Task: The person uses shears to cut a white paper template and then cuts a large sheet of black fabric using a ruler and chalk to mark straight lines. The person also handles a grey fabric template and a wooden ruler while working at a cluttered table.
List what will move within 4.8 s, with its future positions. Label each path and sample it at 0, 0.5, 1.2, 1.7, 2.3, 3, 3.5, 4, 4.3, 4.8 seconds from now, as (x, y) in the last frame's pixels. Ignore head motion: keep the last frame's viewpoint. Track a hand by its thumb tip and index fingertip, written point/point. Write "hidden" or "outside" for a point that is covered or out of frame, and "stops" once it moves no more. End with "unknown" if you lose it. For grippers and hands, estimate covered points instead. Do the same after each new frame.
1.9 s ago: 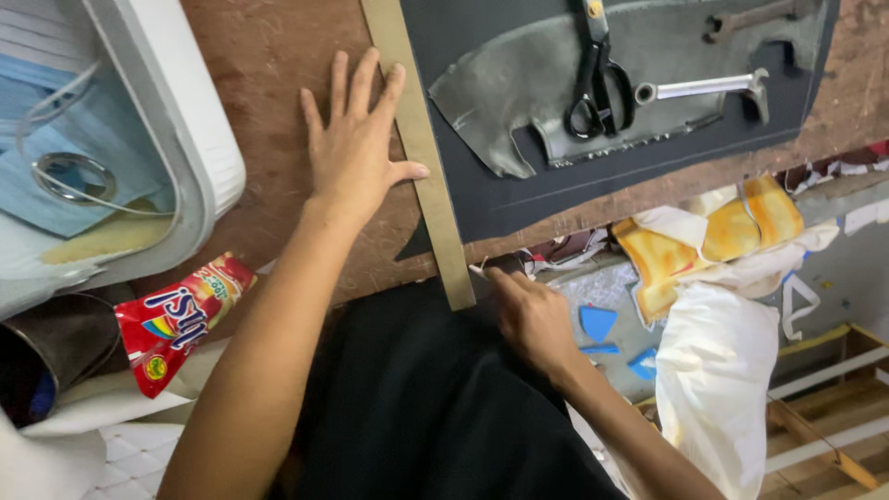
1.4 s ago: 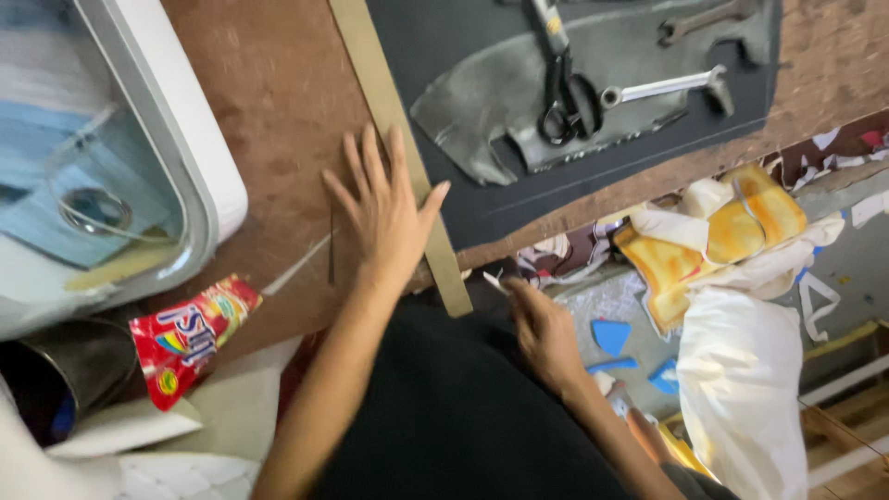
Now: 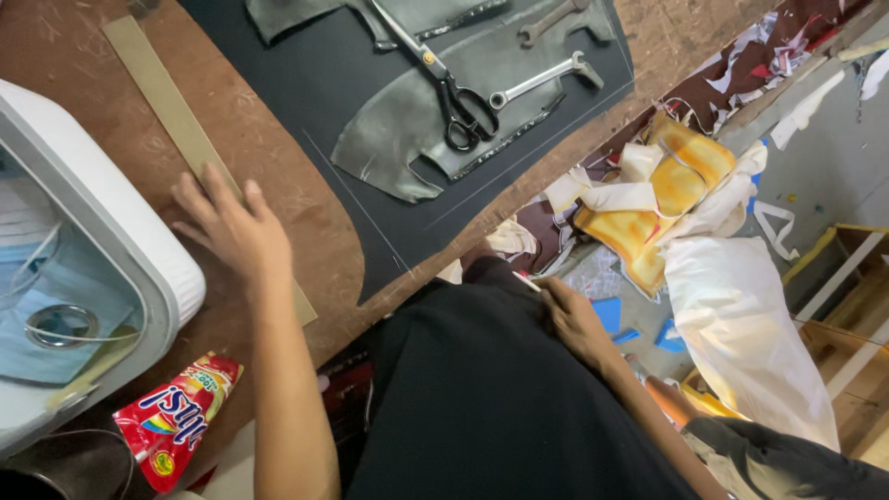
white chalk pencil: (526, 281) (586, 138) outside outside outside stops
black-handled shears: (440, 76) (440, 76) (440, 76) (440, 76) (440, 76) (493, 35) (582, 59) (705, 43) (683, 50) (668, 57)
left hand: (256, 185)/(213, 163) (402, 235)/(387, 204) (539, 17)/outside outside (437, 30)/(398, 26) (466, 25)/(435, 15) (552, 57)/(518, 47) (618, 127)/(597, 132) (632, 105)/(617, 110) (619, 99)/(617, 101)
right hand: (542, 292)/(532, 290) (571, 254)/(566, 236) outside outside outside (612, 44)/(588, 44) (667, 41)/(626, 90) (778, 4)/(748, 22) (746, 8)/(721, 34) (729, 18)/(694, 36)

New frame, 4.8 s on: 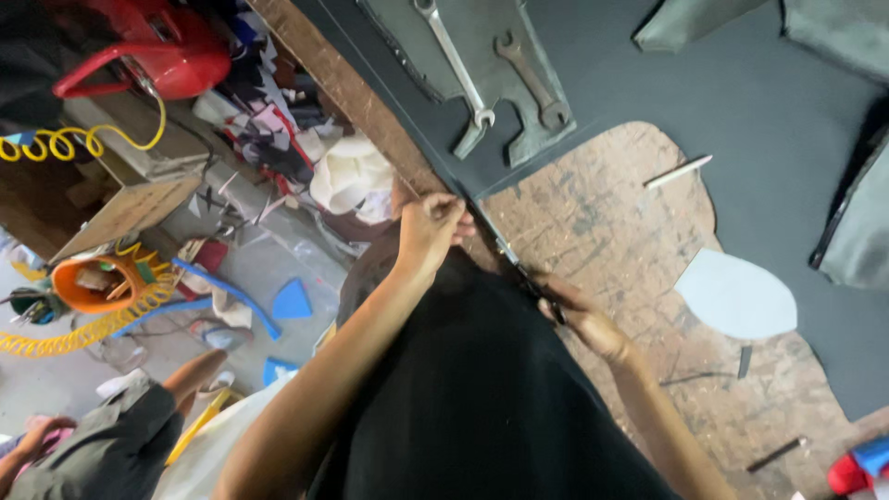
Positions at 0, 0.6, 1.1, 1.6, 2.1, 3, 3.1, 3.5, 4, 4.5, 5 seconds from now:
black-handled shears: (511, 258) (504, 250) (491, 232) (480, 218) (454, 182) (361, 63) (347, 42) outside outside (420, 152) (609, 198)
long thin black fabric strip: hidden hidden hidden (440, 191) (423, 189) (348, 147) (343, 143) (309, 127) (316, 194) hidden hidden
left hand: (460, 202)/(462, 205) (460, 203)/(464, 207) (458, 210)/(461, 213) (449, 222)/(452, 224) (436, 248)/(438, 254) (383, 310)/(384, 306) (379, 315)/(380, 312) (362, 341)/(361, 339) (339, 341)/(343, 337) (175, 294)/(165, 283) (359, 216)/(364, 194)
right hand: (545, 304)/(531, 281) (529, 296)/(514, 282) (517, 282)/(506, 265) (503, 260)/(491, 247) (474, 225)/(464, 215) (390, 116)/(384, 111) (378, 101)/(371, 97) (320, 25)/(324, 44) outside (454, 199)/(437, 207) (593, 253)/(576, 232)

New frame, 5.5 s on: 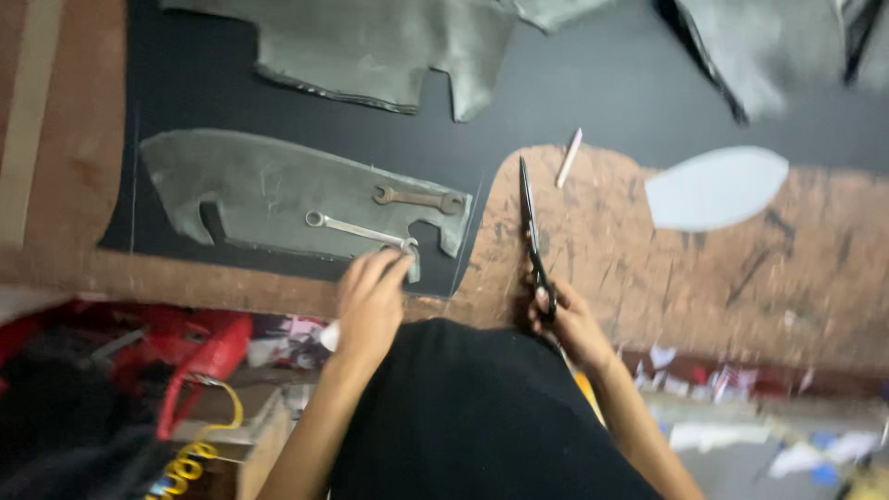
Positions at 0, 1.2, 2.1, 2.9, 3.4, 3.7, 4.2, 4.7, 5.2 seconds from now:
black-handled shears: (533, 242) (435, 363) (440, 346) (451, 316) (454, 304) (458, 291) (463, 275) (465, 267) (468, 266)
left hand: (395, 286)/(409, 258) (445, 245)/(459, 210) (445, 245)/(458, 209) (445, 244)/(455, 206) stops
right hand: (539, 294)/(527, 283) (418, 417)/(421, 396) (421, 401)/(425, 383) (431, 368)/(434, 350) (434, 351)/(438, 336) (438, 339)/(440, 323) (447, 321)/(443, 312) (448, 313)/(444, 305) (453, 316)/(451, 304)

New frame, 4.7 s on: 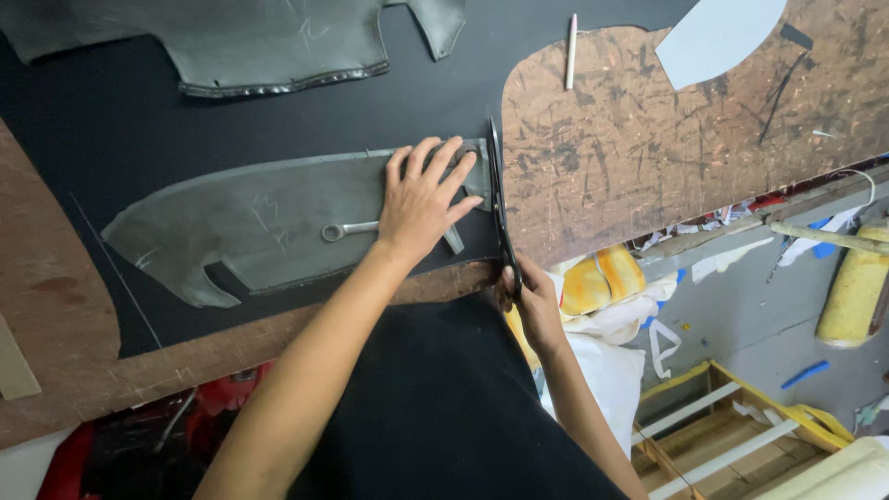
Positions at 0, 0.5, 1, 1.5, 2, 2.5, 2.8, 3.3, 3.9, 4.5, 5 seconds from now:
black-handled shears: (501, 215) (503, 213) (561, 159) (563, 127) (560, 121) (537, 117) (514, 114) (486, 114) (435, 128) (402, 134) (383, 130)
left hand: (476, 201)/(468, 156) (476, 200)/(469, 156) (481, 201)/(472, 155) (481, 199)/(409, 153) (481, 198)/(411, 152) (482, 199)/(410, 153) (483, 199)/(409, 154) (482, 200)/(408, 156) (480, 202)/(410, 156) (388, 177)/(326, 156) (276, 198)/(199, 195)
right hand: (506, 268)/(494, 261) (511, 269)/(498, 256) (613, 192)/(595, 186) (632, 141)/(599, 136) (629, 121)/(597, 123) (610, 121)/(580, 118) (589, 119)/(558, 118) (559, 110)/(528, 120) (496, 131)/(472, 133) (468, 130)/(446, 136) (442, 130)/(424, 132)

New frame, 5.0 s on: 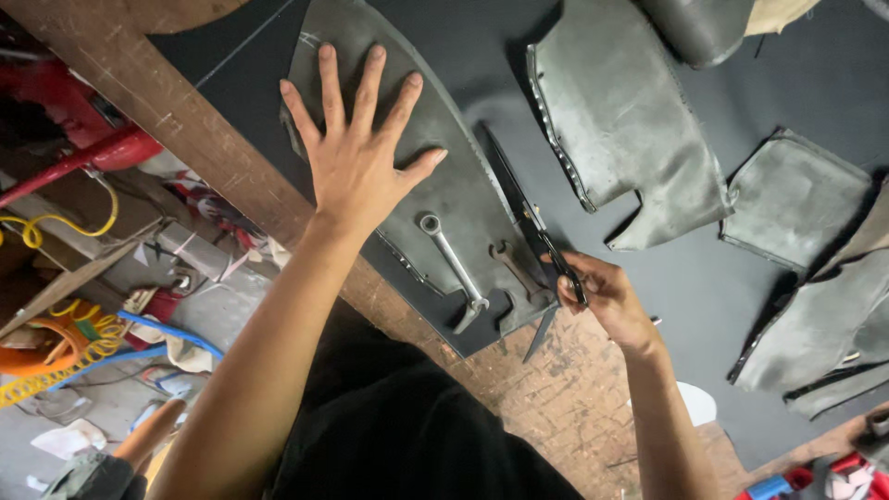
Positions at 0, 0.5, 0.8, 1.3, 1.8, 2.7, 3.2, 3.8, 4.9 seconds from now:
black-handled shears: (533, 222) (522, 183) (514, 167) (501, 132) (474, 87) (554, 105) (448, 247) (240, 260) (155, 163)
left hand: (440, 156)/(416, 82) (439, 155)/(418, 80) (440, 156)/(417, 80) (441, 156)/(418, 79) (441, 156)/(418, 83) (366, 125)/(358, 68) (150, 60)/(133, 27) (189, 60)/(172, 38) (175, 45)/(161, 50)
right hand: (563, 280)/(547, 259) (572, 246)/(537, 221) (570, 246)/(530, 205) (558, 206)/(527, 171) (537, 163)/(498, 128) (559, 188)/(535, 171) (448, 325)/(429, 292) (213, 339)/(226, 314) (62, 221)/(104, 198)

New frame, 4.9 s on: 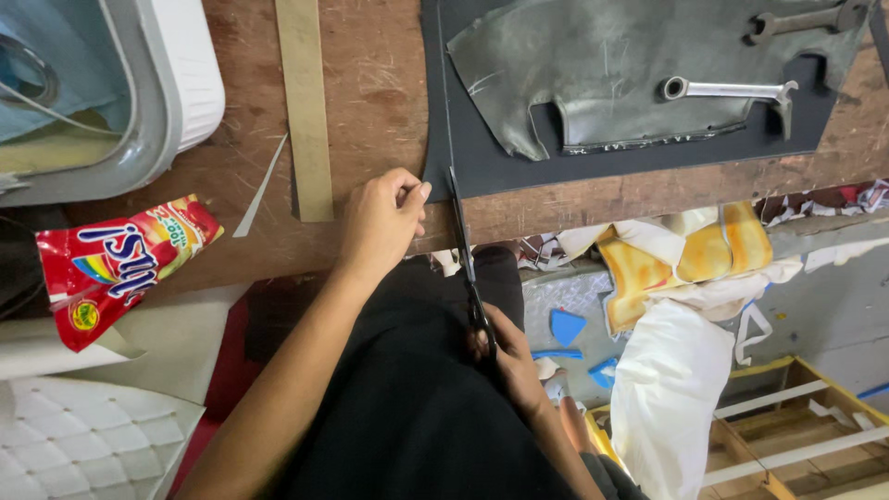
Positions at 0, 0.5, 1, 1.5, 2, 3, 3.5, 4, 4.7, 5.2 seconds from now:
black-handled shears: (467, 264) (465, 255) (463, 235) (458, 203) (452, 155) (496, 208) (631, 221) (734, 84) outside outside
tapered black fabric offcut: hidden hidden (433, 149) (434, 151) (430, 137) (361, 187) (353, 203) stops
left hand: (428, 187)/(423, 200) (427, 187)/(423, 199) (426, 188)/(421, 200) (426, 191)/(420, 202) (425, 192)/(418, 205) (333, 212)/(329, 202) (541, 125)/(537, 51) (535, 107)/(511, 44) (575, 48)/(494, 34) (575, 49)/(494, 37)
right hand: (477, 334)/(468, 307) (471, 327)/(463, 305) (470, 305)/(461, 282) (465, 273)/(455, 253) (463, 236)/(450, 217) (513, 282)/(503, 255) (637, 288)/(607, 266) (804, 135)/(760, 136) outside outside

